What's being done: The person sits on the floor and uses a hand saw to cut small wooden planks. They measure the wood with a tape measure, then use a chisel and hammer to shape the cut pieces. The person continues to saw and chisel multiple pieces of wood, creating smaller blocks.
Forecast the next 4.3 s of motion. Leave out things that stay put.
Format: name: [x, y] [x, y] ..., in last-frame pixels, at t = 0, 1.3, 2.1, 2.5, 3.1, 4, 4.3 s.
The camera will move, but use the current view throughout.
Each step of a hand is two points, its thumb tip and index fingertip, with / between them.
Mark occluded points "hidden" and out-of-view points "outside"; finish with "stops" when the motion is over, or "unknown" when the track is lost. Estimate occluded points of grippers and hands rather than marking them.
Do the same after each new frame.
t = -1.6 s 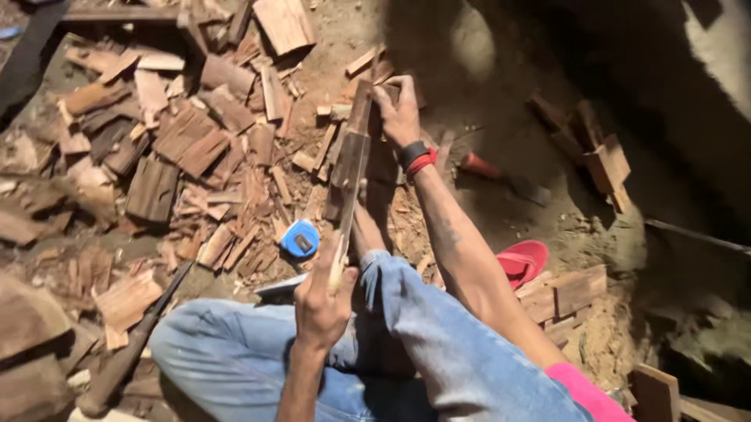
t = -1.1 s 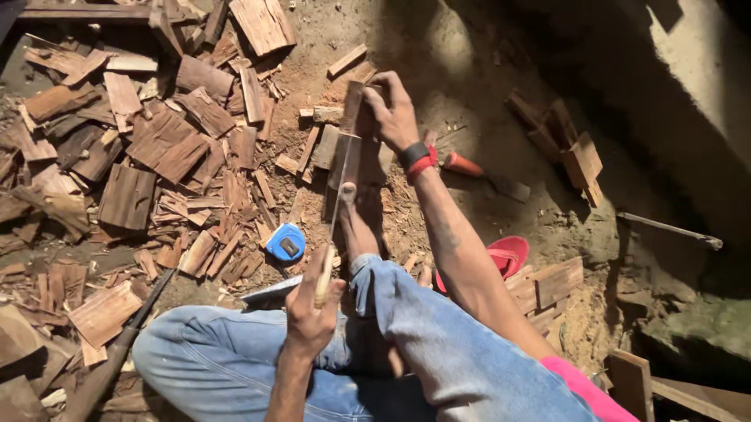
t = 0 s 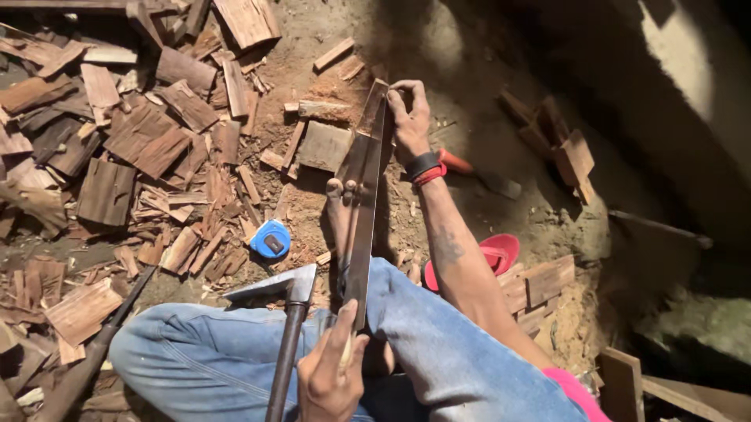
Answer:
hand saw with pale handle: [363, 234] [322, 208] [347, 197] [378, 146] [390, 84] [387, 73] [361, 197]
notched dark wooden plank: [364, 143] [359, 129] [363, 135] [364, 135] [356, 127] [352, 124] [359, 138]
left hand: [367, 320]/[351, 286] [322, 294]/[298, 268] [340, 341]/[318, 315] [360, 269]/[346, 238] [373, 189]/[366, 159] [374, 169]/[364, 136] [359, 283]/[343, 251]
right hand: [390, 90]/[394, 88] [381, 79]/[385, 77] [398, 81]/[392, 79] [391, 84]/[394, 82] [384, 72]/[389, 71] [384, 75]/[389, 74] [383, 75]/[389, 78]

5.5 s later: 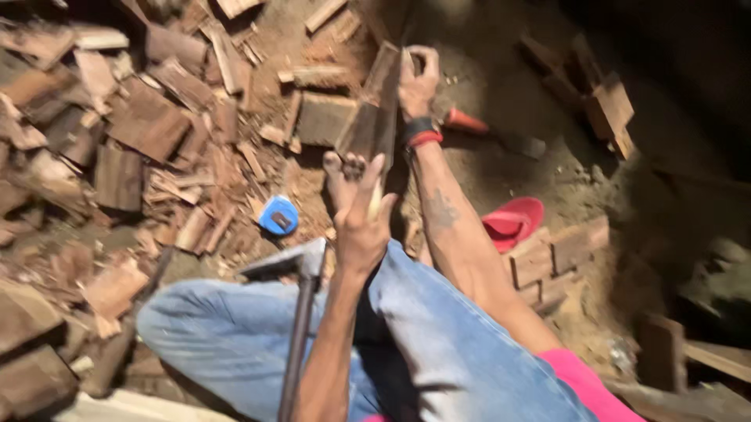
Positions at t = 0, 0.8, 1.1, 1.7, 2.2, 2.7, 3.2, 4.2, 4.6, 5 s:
hand saw with pale handle: [393, 94] [318, 189] [363, 222] [144, 237] [258, 192] [253, 200] [308, 188] [338, 76] [322, 168] [344, 47]
notched dark wooden plank: [373, 111] [375, 107] [380, 110] [392, 103] [362, 95] [372, 79] [364, 102] [367, 95] stops
left hand: [382, 204]/[368, 166] [329, 293]/[315, 267] [349, 333]/[336, 307] [246, 361]/[216, 346] [264, 352]/[234, 346] [277, 354]/[254, 341] [317, 314]/[288, 286] [343, 209]/[319, 172] [334, 263]/[309, 225] [346, 162]/[325, 121]
right hand: [406, 41]/[412, 42] [409, 45]/[414, 47] [414, 48]/[419, 50] [353, 107]/[427, 86] [363, 100]/[363, 61] [363, 80]/[355, 36] [358, 96]/[347, 60] [349, 105]/[343, 79] [350, 100]/[341, 70] [347, 96]/[342, 69]

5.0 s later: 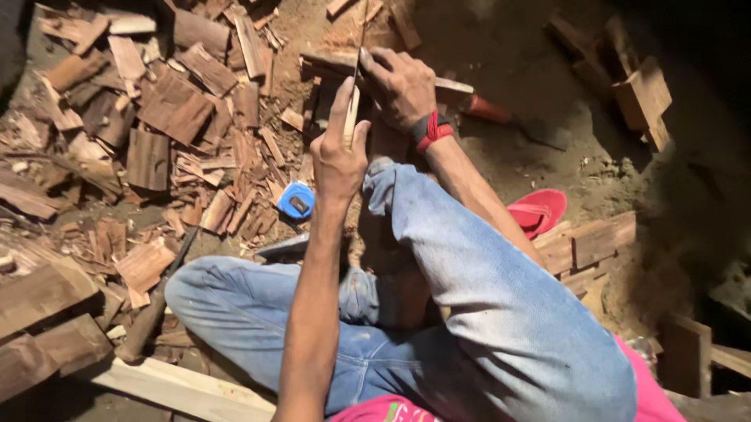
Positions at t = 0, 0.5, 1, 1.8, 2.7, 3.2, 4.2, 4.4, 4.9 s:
hand saw with pale handle: [363, 29] [359, 45] [351, 96] [346, 128] [348, 86] [340, 232] [352, 255] [348, 254] [314, 253]
notched dark wooden plank: [383, 82] [383, 87] [383, 91] [388, 77] [381, 96] [374, 88] [395, 122] stops
left hand: [363, 142]/[344, 101] [356, 164]/[336, 125] [351, 207]/[331, 170] [351, 236]/[331, 203] [350, 195]/[333, 159] [343, 355]/[320, 327] [345, 348]/[323, 321] [343, 342]/[323, 317] [343, 339]/[326, 315]
right hand: [365, 84]/[360, 57] [368, 85]/[358, 60] [370, 82]/[359, 56] [370, 77]/[363, 48] [360, 82]/[355, 61] [362, 86]/[357, 58] [380, 129]/[389, 97] [378, 131]/[390, 105] [377, 125]/[387, 111]

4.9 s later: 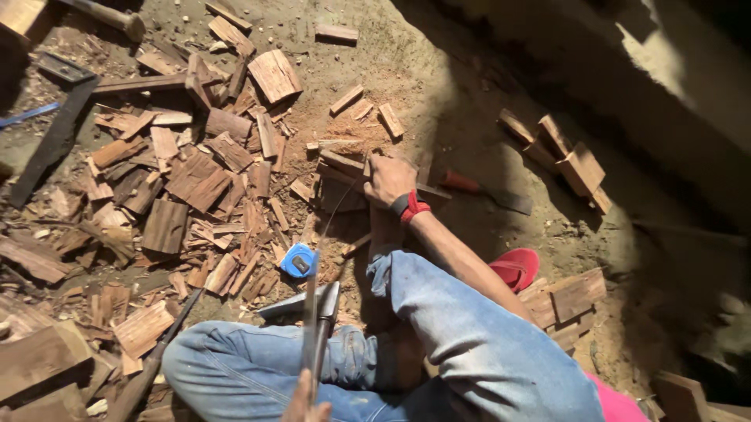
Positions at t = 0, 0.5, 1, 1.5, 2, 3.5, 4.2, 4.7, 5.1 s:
hand saw with pale handle: [312, 293] [353, 248] [345, 267] [340, 235] [331, 277] [337, 275] stops
notched dark wooden plank: [378, 179] [380, 190] [375, 184] [363, 168] stops
left hand: [342, 381]/[325, 354] [355, 314]/[342, 286] [344, 379]/[327, 352] [344, 332]/[329, 306] [318, 415]/[302, 391] [368, 220]/[361, 199] [367, 201]/[362, 193] [373, 199]/[371, 196] [375, 201]/[372, 198]
right hand: [367, 183]/[375, 170] [366, 194]/[372, 177] [362, 187]/[369, 173] [360, 177]/[366, 162] [374, 156]/[373, 138] [374, 208]/[379, 200] [374, 198]/[382, 195] [383, 196]/[393, 189] [384, 200]/[395, 191]

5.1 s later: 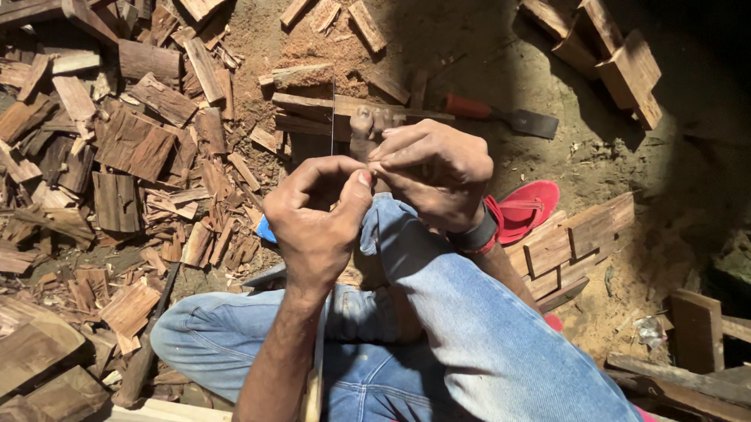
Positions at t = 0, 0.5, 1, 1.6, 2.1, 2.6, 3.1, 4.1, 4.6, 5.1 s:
hand saw with pale handle: [325, 246] [325, 246] [325, 246] [325, 246] [325, 246] [325, 246] [325, 246] [335, 252] [315, 265] [281, 348]
notched dark wooden plank: [349, 111] [349, 111] [349, 111] [349, 111] [349, 111] [349, 111] [349, 111] [352, 111] [355, 113] [367, 88]
left hand: [363, 171]/[360, 165] [369, 173]/[360, 169] [372, 180]/[366, 175] [373, 185]/[366, 181] [384, 190]/[374, 186] [383, 191]/[374, 187] [388, 192]/[379, 188] [333, 395]/[306, 339] [329, 401]/[302, 384] [317, 410]/[289, 392]
right hand: [376, 169]/[389, 158] [375, 173]/[389, 164] [382, 176]/[394, 166] [385, 180]/[398, 170] [391, 185]/[406, 175] [393, 186]/[407, 177] [396, 189]/[411, 181] [341, 128]/[349, 95] [343, 125]/[350, 92] [351, 104]/[359, 72]

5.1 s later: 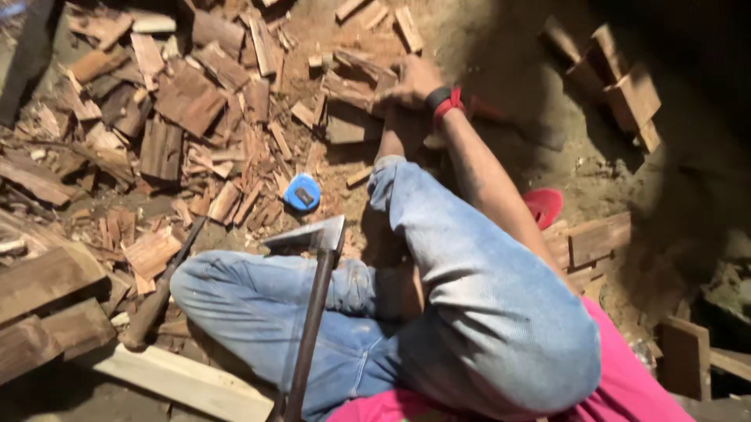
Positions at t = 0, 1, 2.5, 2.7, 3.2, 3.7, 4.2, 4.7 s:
hand saw with pale handle: [296, 305] [248, 210] [388, 135] [399, 95] [406, 59] [405, 68] [404, 59] [407, 58]
notched dark wooden plank: [397, 90] [342, 148] [384, 121] [381, 123] [379, 117] [380, 111] [376, 118] [381, 112]
left hand: [321, 370]/[298, 345] [272, 334]/[232, 314] [380, 226]/[366, 196] [387, 201]/[376, 172] [396, 153]/[387, 119] [392, 170]/[383, 140] [392, 162]/[384, 131] [389, 170]/[379, 136]
right hand: [380, 102]/[391, 77] [344, 153]/[340, 119] [405, 62]/[411, 55] [403, 67]/[409, 60] [402, 65]/[411, 58] [408, 62]/[417, 57] stops

